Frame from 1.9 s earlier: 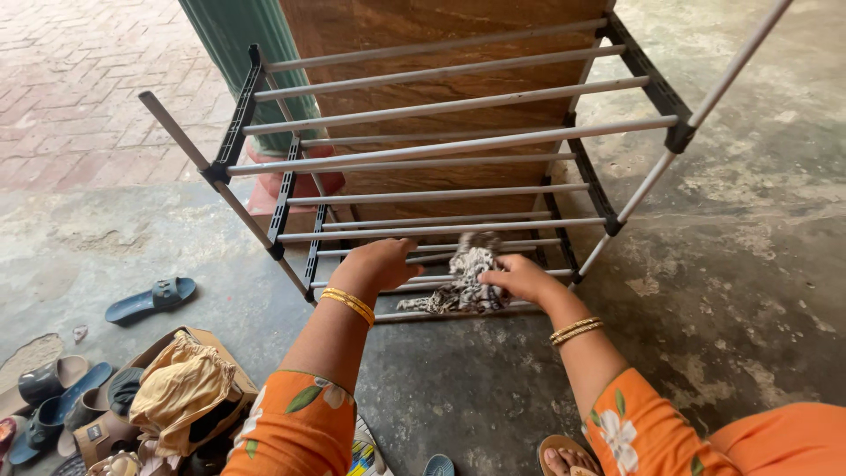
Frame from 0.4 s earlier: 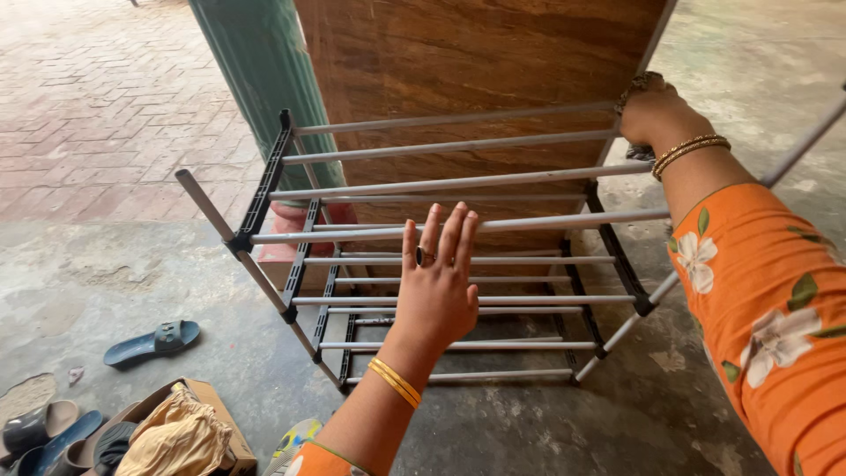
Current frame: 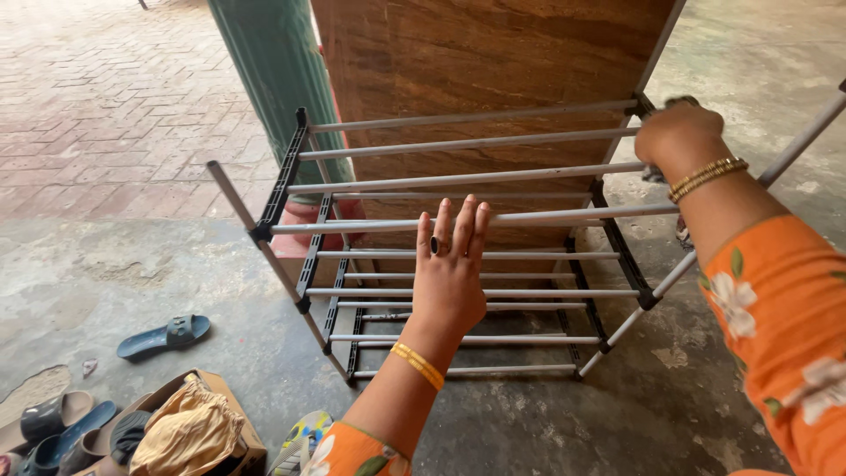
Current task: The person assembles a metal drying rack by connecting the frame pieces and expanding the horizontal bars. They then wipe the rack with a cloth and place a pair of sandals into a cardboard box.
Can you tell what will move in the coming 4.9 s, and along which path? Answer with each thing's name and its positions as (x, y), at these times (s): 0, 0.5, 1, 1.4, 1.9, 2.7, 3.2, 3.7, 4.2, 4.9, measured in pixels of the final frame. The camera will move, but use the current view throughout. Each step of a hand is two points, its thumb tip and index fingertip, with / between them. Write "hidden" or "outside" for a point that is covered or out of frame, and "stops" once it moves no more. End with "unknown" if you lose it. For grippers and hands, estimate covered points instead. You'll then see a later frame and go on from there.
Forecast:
black-and-white patterned cloth: (671, 112) (474, 219) (345, 224) (389, 142) (612, 156) (414, 248) (604, 262) (429, 286) (496, 307) (442, 276)
left hand: (466, 270)/(480, 204) (426, 256)/(424, 203) (316, 270)/(285, 223) (313, 280)/(291, 225) (321, 284)/(301, 224) (320, 273)/(307, 219) (371, 272)/(382, 227) (345, 309)/(371, 276) (324, 338)/(352, 296) (355, 333)/(375, 283)
right hand: (660, 141)/(664, 144) (448, 204)/(448, 158) (298, 183)/(264, 167) (386, 117)/(376, 115) (586, 116)/(584, 103) (451, 276)/(416, 264) (577, 279)/(598, 278) (423, 315)/(408, 283) (517, 318)/(512, 308) (423, 286)/(420, 268)

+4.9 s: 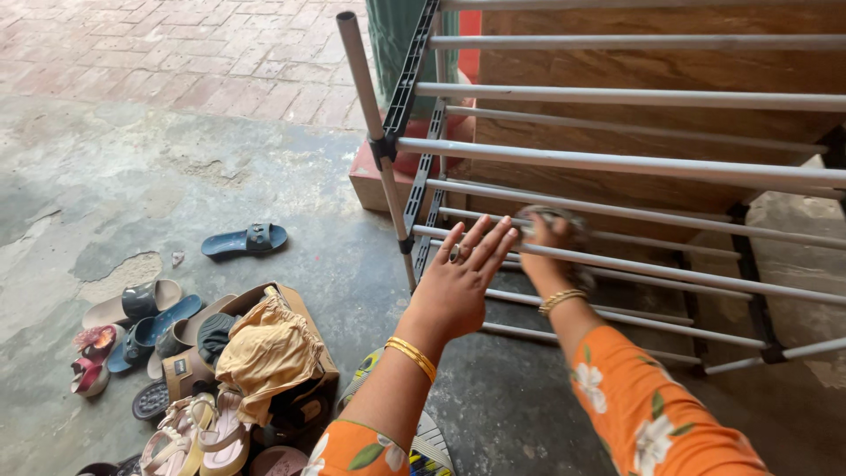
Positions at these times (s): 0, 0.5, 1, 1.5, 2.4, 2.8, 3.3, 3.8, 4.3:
black-and-white patterned cloth: (555, 227) (524, 192) (698, 264) (487, 319) (653, 332) (556, 280) (489, 376) (422, 336) (431, 284)
left hand: (472, 282)/(510, 227) (469, 282)/(509, 226) (482, 275)/(517, 220) (476, 279)/(515, 233) (512, 277)/(499, 255) (500, 261)/(498, 248) (493, 273)/(516, 239) (429, 282)/(478, 243) (364, 221)/(378, 166)
right hand: (529, 235)/(530, 214) (534, 191)/(527, 184) (684, 263)/(703, 251) (511, 343)/(488, 322) (673, 309)/(719, 304) (538, 288)/(550, 266) (437, 302)/(438, 276) (442, 311)/(437, 288) (456, 267)/(443, 218)

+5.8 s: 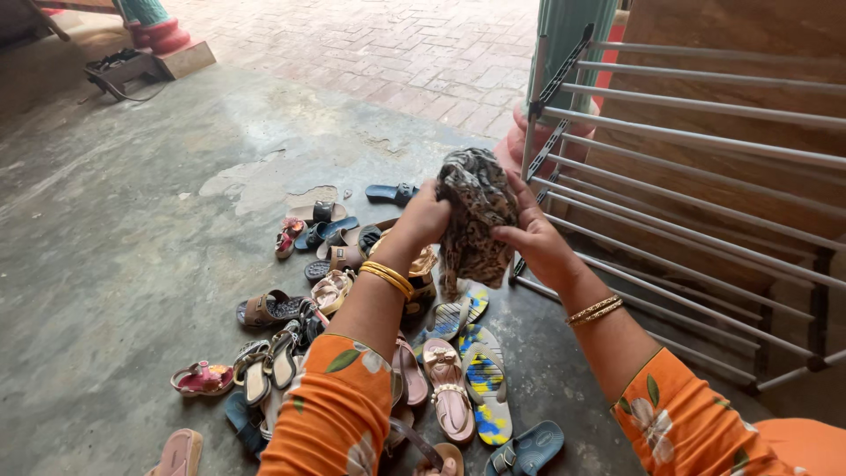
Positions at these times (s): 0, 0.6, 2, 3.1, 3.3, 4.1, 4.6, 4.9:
black-and-white patterned cloth: (476, 212) (318, 461) (258, 165) (330, 155) (364, 163) (320, 219) (325, 222) (337, 166)
beige cloth: (416, 260) (416, 260) (416, 260) (416, 260) (416, 260) (416, 260) (399, 230) (397, 214)
left hand: (451, 199)/(451, 188) (427, 221)/(433, 206) (381, 247)/(370, 209) (405, 253)/(399, 222) (388, 235)/(371, 216) (350, 289)/(339, 272) (340, 292)/(327, 277) (371, 266)/(361, 251)
right hand: (493, 234)/(503, 168) (462, 263)/(443, 206) (403, 243)/(375, 209) (461, 211)/(438, 193) (481, 210)/(471, 192) (412, 253)/(414, 233) (411, 263)/(404, 247) (439, 199)/(434, 184)

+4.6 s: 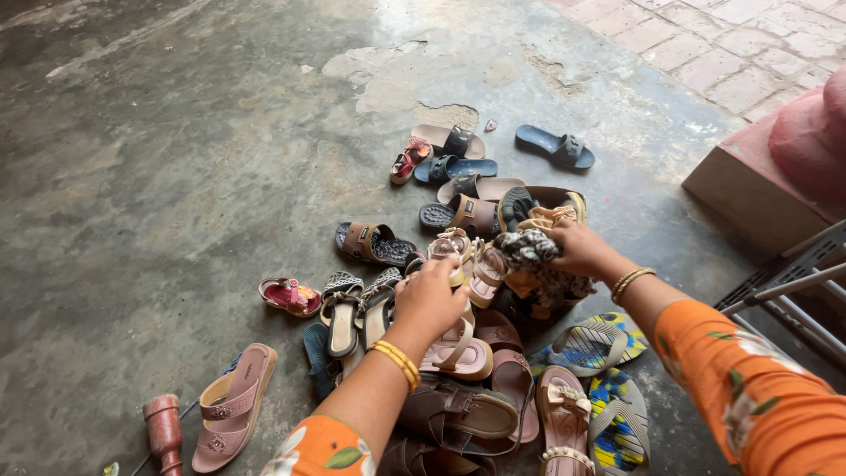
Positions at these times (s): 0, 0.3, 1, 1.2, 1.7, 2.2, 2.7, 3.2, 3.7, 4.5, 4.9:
black-and-white patterned cloth: (535, 254) (620, 187) (637, 245) (621, 251) stops
beige cloth: (553, 219) (565, 201) (660, 227) (669, 247) stops
pair of dark strapped sandals: (518, 209) (518, 209) (518, 209) (518, 209) (544, 228) (546, 233) (542, 226) (546, 224) (571, 195) (630, 181) (656, 156)
left hand: (468, 290)/(456, 262) (517, 270)/(506, 242) (517, 270)/(508, 245) (511, 272)/(504, 248) (490, 281)/(483, 257) (497, 280)/(491, 259) (487, 287)/(480, 264) (480, 283)/(474, 260) (487, 269)/(482, 243) (490, 273)/(484, 250) (509, 271)/(505, 249)
right hand: (550, 263)/(546, 238) (631, 200)/(630, 175) (638, 253)/(669, 227) (597, 250)/(606, 230) (563, 270)/(558, 239) (584, 248)/(581, 228) (559, 260)/(526, 235) (555, 237)/(543, 232) (587, 206)/(577, 189) (650, 199)/(640, 174) (661, 195)/(671, 172)

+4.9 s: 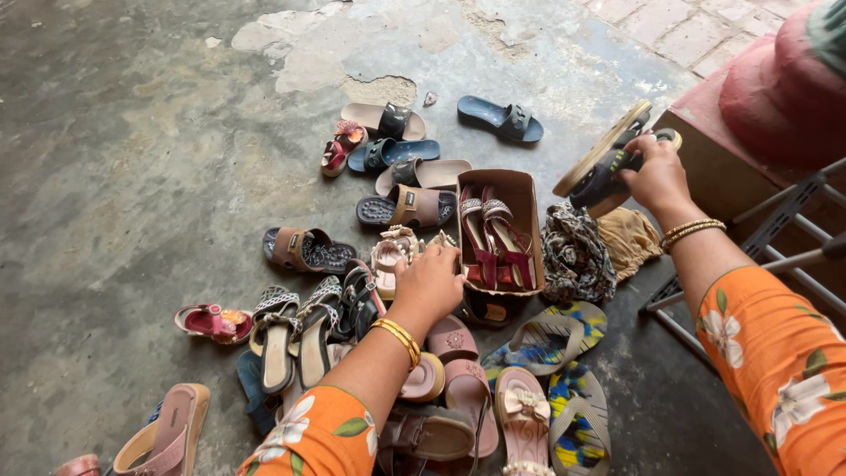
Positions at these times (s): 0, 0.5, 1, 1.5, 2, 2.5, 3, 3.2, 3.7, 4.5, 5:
pair of dark strapped sandals: (615, 161) (597, 146) (564, 153) stops
cardboard shoe box: (500, 233) (500, 233) (501, 229) (516, 222) (532, 225) (493, 212) (526, 202) (540, 236) (546, 163) (450, 278) (471, 268)
maroon heeled sandal: (509, 242) (509, 242) (509, 242) (525, 231) (519, 258) (512, 293) stops
maroon heeled sandal: (477, 241) (477, 241) (477, 241) (494, 238) (497, 282) (503, 347) stops
left hand: (461, 280)/(456, 254) (459, 280)/(458, 255) (471, 275)/(468, 252) (455, 286)/(446, 262) (495, 291)/(459, 221) (463, 258)/(451, 190) (455, 259)/(428, 179) (453, 270)/(435, 206) (479, 267)/(431, 214) (399, 303)/(383, 290) (443, 261)/(437, 204)
right hand: (620, 176)/(629, 150) (593, 183)/(607, 163) (530, 253)/(547, 252) (574, 235)/(566, 223) (545, 248)/(537, 231) (557, 254)/(591, 176) (560, 183)/(572, 127) (538, 206)/(517, 188) (632, 130)/(629, 117) (539, 259)/(538, 243) (580, 245)/(583, 231)

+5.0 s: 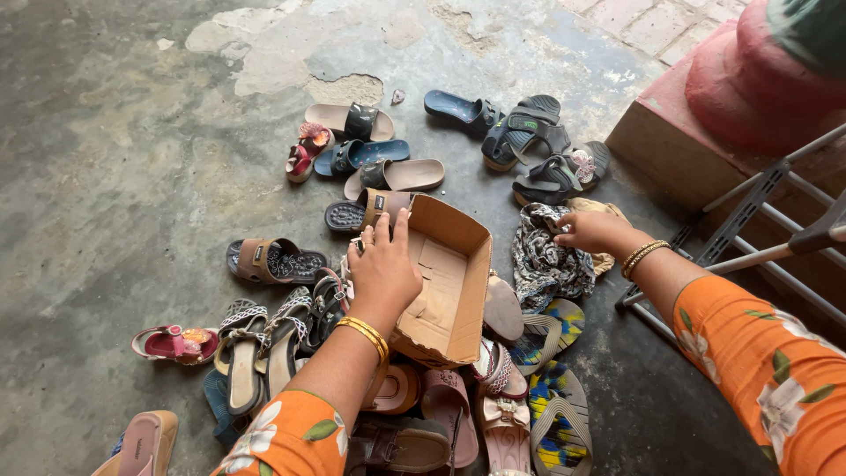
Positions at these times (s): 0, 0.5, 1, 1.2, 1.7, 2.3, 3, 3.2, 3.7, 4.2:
cardboard shoe box: (436, 280) (383, 219) (391, 252) (389, 253) (392, 256) (398, 263) (387, 271) (382, 266) stops
maroon heeled sandal: (501, 307) (501, 307) (501, 307) (481, 299) (477, 299) (470, 302) (453, 293) (460, 298) (470, 310) (474, 295)
left hand: (410, 270)/(400, 209) (332, 233)/(324, 220) (334, 256)/(336, 245) (334, 259)/(336, 247) (337, 260)/(340, 246) (339, 260)/(342, 248) (342, 279)/(346, 213) (406, 266)/(442, 223) (460, 260)/(447, 263) (438, 269)/(429, 273)
right hand: (556, 240)/(559, 225) (485, 284)/(484, 273) (493, 275)/(491, 264) (489, 274)/(488, 266) (479, 252)/(480, 252) (473, 235)/(476, 239) (453, 227)/(459, 229) (453, 227)/(456, 230) (452, 242)/(456, 245) (502, 196)/(479, 154)

